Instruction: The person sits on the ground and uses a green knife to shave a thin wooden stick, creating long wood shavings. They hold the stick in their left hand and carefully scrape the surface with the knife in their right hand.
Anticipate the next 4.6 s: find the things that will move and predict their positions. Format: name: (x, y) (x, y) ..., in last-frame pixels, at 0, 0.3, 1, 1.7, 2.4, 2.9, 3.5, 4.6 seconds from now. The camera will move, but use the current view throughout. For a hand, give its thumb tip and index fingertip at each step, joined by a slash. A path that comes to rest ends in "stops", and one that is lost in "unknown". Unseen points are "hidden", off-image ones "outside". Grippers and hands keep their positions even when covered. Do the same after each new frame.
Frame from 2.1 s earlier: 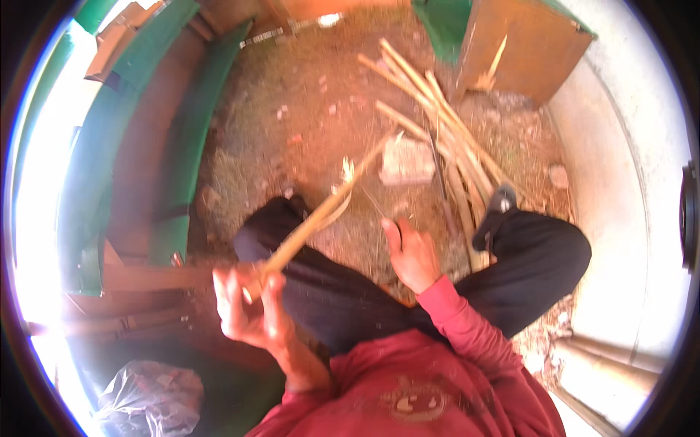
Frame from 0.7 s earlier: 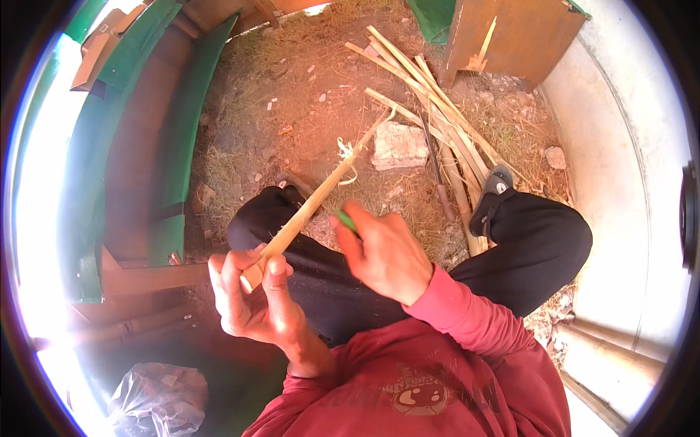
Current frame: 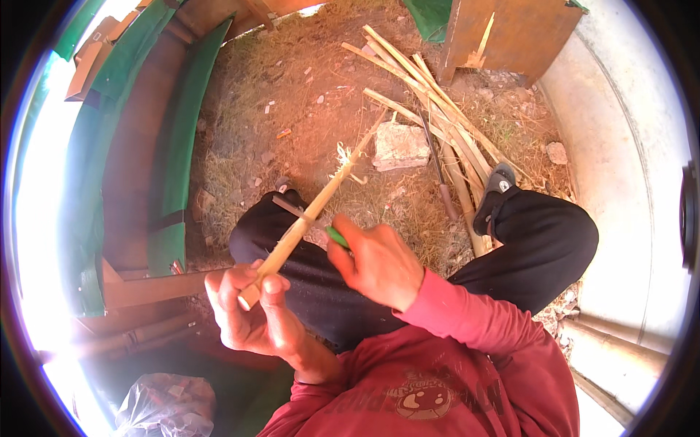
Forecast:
long pale bamboo stick: (310, 215) (305, 214) (300, 218) (310, 214) (327, 221) (308, 226) (331, 221) (297, 227)
green-handled knife: (326, 229) (318, 231) (352, 198) (355, 201) (336, 235) (364, 203) (338, 233) (324, 221)
left hand: (270, 276)/(246, 265) (269, 275)/(245, 265) (261, 269)/(238, 264) (261, 268)/(241, 270) (316, 302)/(279, 287) (283, 276)/(258, 278) (310, 286)/(275, 281) (265, 272)/(243, 274)
right hand: (335, 241)/(340, 235) (329, 245)/(335, 236) (354, 210)/(363, 207) (355, 211)/(362, 209) (340, 249)/(353, 242) (364, 216)/(373, 213) (344, 244)/(354, 241) (330, 232)/(343, 228)

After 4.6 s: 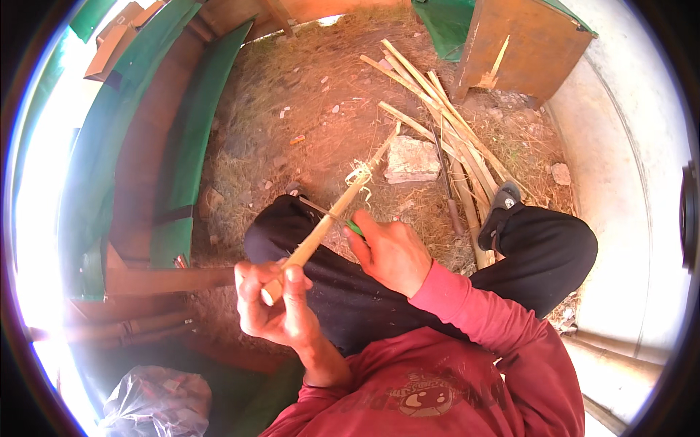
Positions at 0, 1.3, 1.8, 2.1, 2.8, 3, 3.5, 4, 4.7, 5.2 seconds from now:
long pale bamboo stick: (327, 222) (340, 220) (339, 211) (341, 219) (323, 201) (326, 199) (339, 200) (361, 221) (331, 230) (354, 220)
green-handled knife: (346, 222) (353, 224) (374, 193) (350, 217) (357, 171) (386, 166) (377, 179) (348, 253) (405, 216) (393, 198)
left hand: (292, 264)/(270, 264) (297, 253)/(281, 271) (289, 251)/(269, 264) (303, 260)/(281, 270) (259, 234)/(244, 249) (258, 236)/(246, 246) (284, 241)/(265, 240) (330, 274)/(304, 263) (291, 271)/(271, 266) (313, 256)/(295, 257)
right hand: (351, 232)/(364, 229) (359, 231)/(366, 222) (375, 206)/(380, 201) (354, 230)/(362, 221) (359, 176)/(364, 187) (387, 170)/(383, 186) (376, 178)/(373, 188) (355, 268)/(368, 259) (405, 228)/(412, 229) (393, 209)/(400, 209)

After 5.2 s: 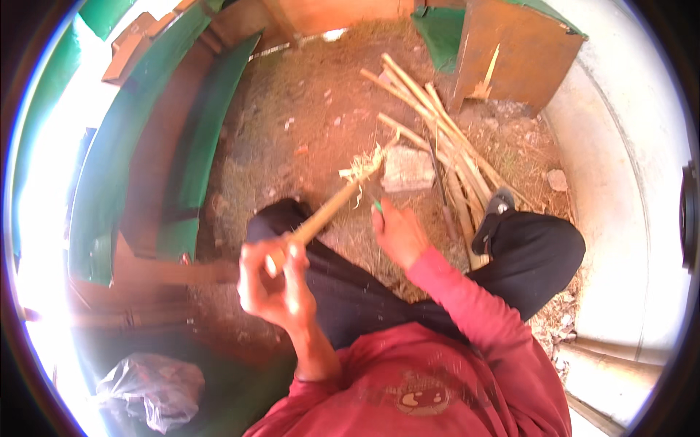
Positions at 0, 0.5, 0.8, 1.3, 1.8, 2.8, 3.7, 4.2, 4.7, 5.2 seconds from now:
long pale bamboo stick: (327, 212) (299, 213) (313, 210) (317, 211) (323, 214) (323, 222) (337, 221) (331, 218) (335, 222) (343, 219)
green-handled knife: (374, 201) (314, 213) (358, 205) (359, 193) (350, 204) (359, 210) (344, 252) (376, 228) (376, 211) (377, 217)
left hand: (292, 242)/(277, 242) (260, 241)/(249, 244) (275, 240)/(264, 242) (281, 237)/(266, 244) (287, 248)/(266, 246) (296, 270)/(272, 262) (332, 298)/(304, 275) (328, 273)/(300, 261) (330, 280)/(303, 268) (338, 287)/(308, 273)
right hand: (374, 210)/(381, 211) (324, 216)/(332, 209) (355, 214)/(364, 211) (361, 195)/(370, 192) (352, 215)/(359, 214) (363, 218)/(371, 214) (345, 259)/(355, 255) (370, 242)/(381, 242) (372, 222)/(381, 223) (374, 228)/(382, 228)

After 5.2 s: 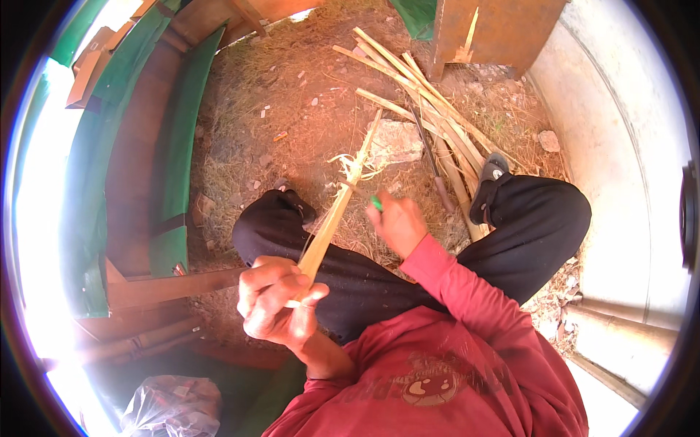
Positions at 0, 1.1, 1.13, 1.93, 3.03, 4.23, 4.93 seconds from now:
long pale bamboo stick: (336, 213) (323, 219) (322, 219) (333, 226) (317, 201) (296, 214) (304, 206)
green-handled knife: (372, 199) (322, 261) (320, 260) (333, 266) (357, 195) (320, 200) (348, 180)
left hand: (340, 290)/(305, 279) (291, 293)/(266, 287) (287, 293)/(263, 285) (304, 303)/(274, 288) (254, 278)/(244, 280) (249, 248)/(253, 271) (245, 257)/(244, 279)
right hand: (370, 212)/(378, 210) (331, 271)/(339, 259) (330, 269)/(337, 257) (339, 278)/(352, 273) (354, 213)/(364, 207) (328, 211)/(338, 205) (354, 190)/(364, 188)

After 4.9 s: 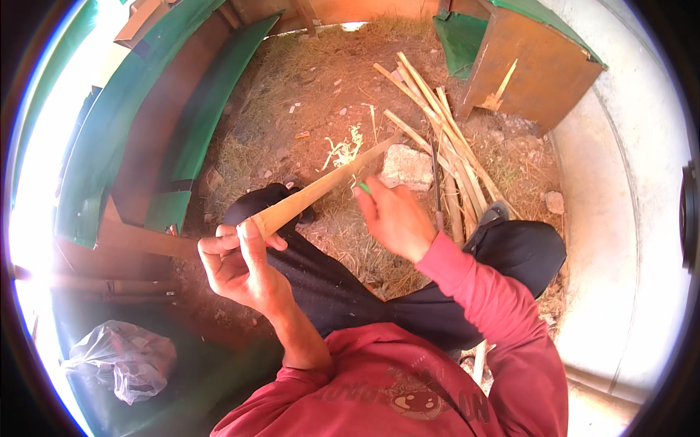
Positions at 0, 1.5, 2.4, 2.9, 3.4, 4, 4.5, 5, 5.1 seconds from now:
long pale bamboo stick: (315, 191) (288, 207) (322, 188) (305, 197) (323, 199) (319, 214) (320, 198) (318, 199) (314, 192)
green-handled knife: (360, 184) (356, 183) (370, 199) (306, 214) (321, 223) (333, 223) (343, 229) (334, 229) (363, 216)
left hand: (249, 219)/(241, 239) (239, 237)/(239, 231) (258, 225)/(247, 244) (242, 233)/(236, 253) (269, 255)/(250, 249) (275, 254)/(261, 253) (265, 250)/(249, 247) (269, 260)/(246, 248) (254, 250)/(235, 243)
right hand: (363, 194)/(372, 196) (367, 202)/(368, 192) (371, 221)/(379, 214) (339, 231)/(342, 219) (333, 241)/(339, 232) (350, 242)/(351, 232) (337, 245)/(347, 235) (341, 242)/(348, 228) (362, 230)/(369, 220)

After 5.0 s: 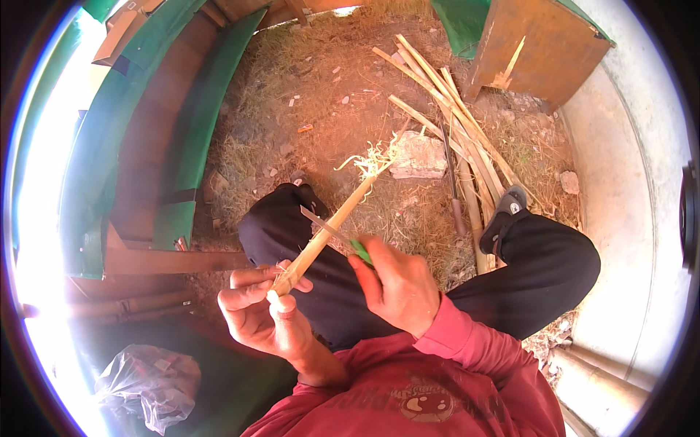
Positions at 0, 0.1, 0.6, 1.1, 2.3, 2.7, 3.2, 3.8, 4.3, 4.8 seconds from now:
long pale bamboo stick: (335, 222) (329, 213) (317, 210) (322, 206) (316, 214) (317, 215) (332, 220) (352, 230) (341, 216) (339, 229)
green-handled knife: (352, 243) (381, 220) (335, 245) (338, 233) (346, 195) (369, 182) (369, 180) (393, 196) (362, 209) (384, 189)
left hand: (288, 302)/(260, 285) (269, 291)/(247, 279) (258, 277)/(247, 285) (257, 278)/(249, 284) (251, 280)/(241, 280) (258, 280)/(248, 283) (269, 285)/(253, 288) (321, 305)/(285, 286) (289, 294)/(269, 265) (295, 298)/(272, 273)
right hand: (362, 255)/(368, 240) (381, 237)/(387, 225) (341, 261)/(349, 249) (348, 242)/(355, 232) (360, 208)/(364, 196) (375, 202)/(382, 194) (386, 200)/(385, 180) (393, 212)/(399, 206) (367, 226)/(371, 215) (385, 205)/(391, 198)

